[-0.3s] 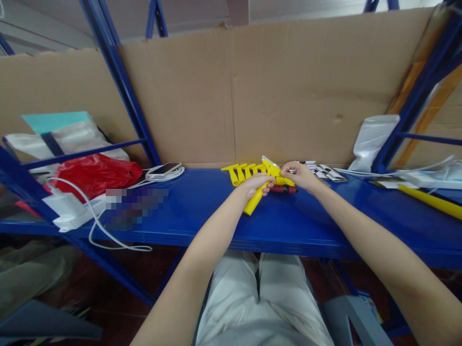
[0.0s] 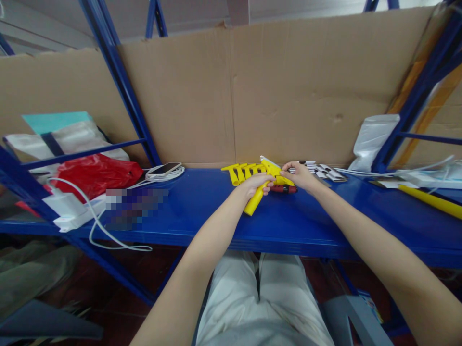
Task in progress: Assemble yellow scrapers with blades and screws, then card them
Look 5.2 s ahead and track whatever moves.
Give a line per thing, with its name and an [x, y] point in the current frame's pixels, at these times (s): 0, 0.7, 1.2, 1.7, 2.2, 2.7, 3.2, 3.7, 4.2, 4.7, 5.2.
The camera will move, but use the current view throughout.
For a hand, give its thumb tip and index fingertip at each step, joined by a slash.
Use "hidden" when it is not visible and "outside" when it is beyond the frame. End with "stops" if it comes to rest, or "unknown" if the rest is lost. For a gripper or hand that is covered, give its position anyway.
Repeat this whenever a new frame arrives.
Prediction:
red and black screwdriver: [279, 189] [279, 189] [277, 189] [285, 171] [303, 158] [303, 158] [302, 158] [296, 160] stops
left hand: [275, 180]/[273, 177] [267, 176]/[265, 175] [265, 175]/[264, 174] [263, 175]/[262, 174] [266, 180]/[265, 178] [266, 180]/[266, 178] [266, 180]/[266, 179] [263, 181]/[263, 179] stops
right hand: [280, 171]/[282, 171] [286, 189]/[289, 186] [284, 195]/[291, 189] [293, 161]/[298, 165] [321, 139]/[322, 144] [322, 138]/[326, 145] [318, 140]/[321, 146] [310, 144]/[312, 144] [312, 141]/[319, 148] [316, 139]/[316, 148] [317, 140]/[318, 150]

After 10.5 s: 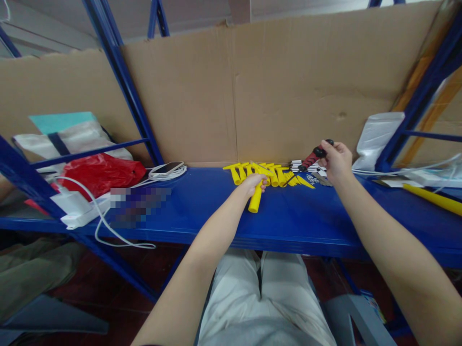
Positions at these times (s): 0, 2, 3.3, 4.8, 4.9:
yellow scraper with blade: [258, 186] [263, 184] [269, 186] stops
red and black screwdriver: [309, 161] [279, 187] stops
left hand: [267, 179]/[268, 176] [272, 176]/[271, 169] [278, 182]/[279, 169] stops
right hand: [319, 139]/[328, 148] [317, 182]/[310, 184] [300, 170]/[299, 173] [284, 175]/[286, 169] [284, 175]/[286, 169]

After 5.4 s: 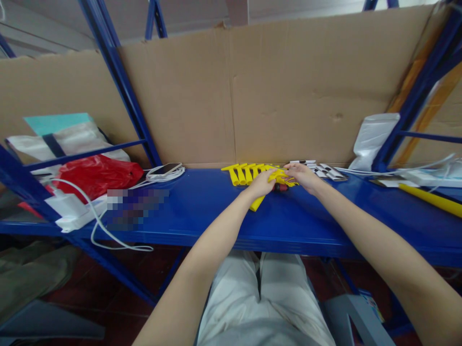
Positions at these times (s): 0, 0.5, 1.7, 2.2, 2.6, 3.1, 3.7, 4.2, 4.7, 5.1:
left hand: [274, 180]/[277, 169] [270, 187]/[281, 173] [269, 189]/[278, 172] [268, 189]/[278, 172] [268, 189]/[278, 172] [269, 187]/[276, 169] [279, 189]/[279, 166] [280, 192]/[281, 168] [279, 192]/[282, 169] [280, 188]/[281, 167]
right hand: [284, 173]/[284, 169] [285, 172]/[284, 169] [311, 183]/[308, 186] [312, 184]/[310, 187] [312, 184]/[309, 188] [312, 183]/[308, 186] [287, 170]/[291, 166] [284, 172]/[288, 167] [283, 172]/[287, 167] [283, 168]/[289, 165]

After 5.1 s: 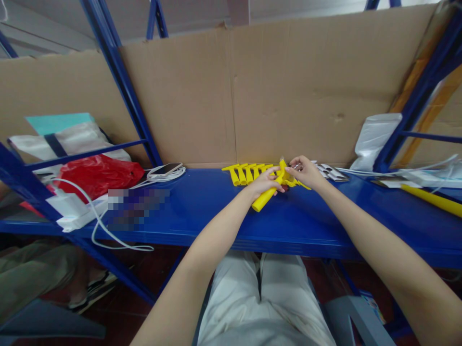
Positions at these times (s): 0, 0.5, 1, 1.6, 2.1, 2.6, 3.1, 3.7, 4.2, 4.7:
yellow scraper with blade: [273, 188] [269, 184] [264, 181] [264, 182] [265, 183] [268, 186] [268, 185] [263, 184] [260, 183] [259, 181]
red and black screwdriver: [284, 188] [284, 188] [275, 186] [305, 163] [313, 154] [311, 154] [311, 154] [298, 155] [295, 153] [294, 153]
left hand: [281, 189]/[282, 167] [277, 182]/[272, 164] [271, 178]/[259, 162] [271, 179]/[262, 165] [272, 180]/[265, 166] [276, 184]/[272, 170] [275, 184]/[274, 170] [269, 180]/[263, 166] [267, 180]/[258, 162] [263, 177]/[256, 158]
right hand: [284, 168]/[290, 165] [281, 177]/[290, 179] [280, 188]/[285, 187] [313, 143]/[319, 149] [337, 138]/[341, 144] [336, 138]/[339, 145] [335, 136]/[338, 144] [314, 143]/[318, 144] [317, 138]/[318, 149] [318, 139]/[316, 149]

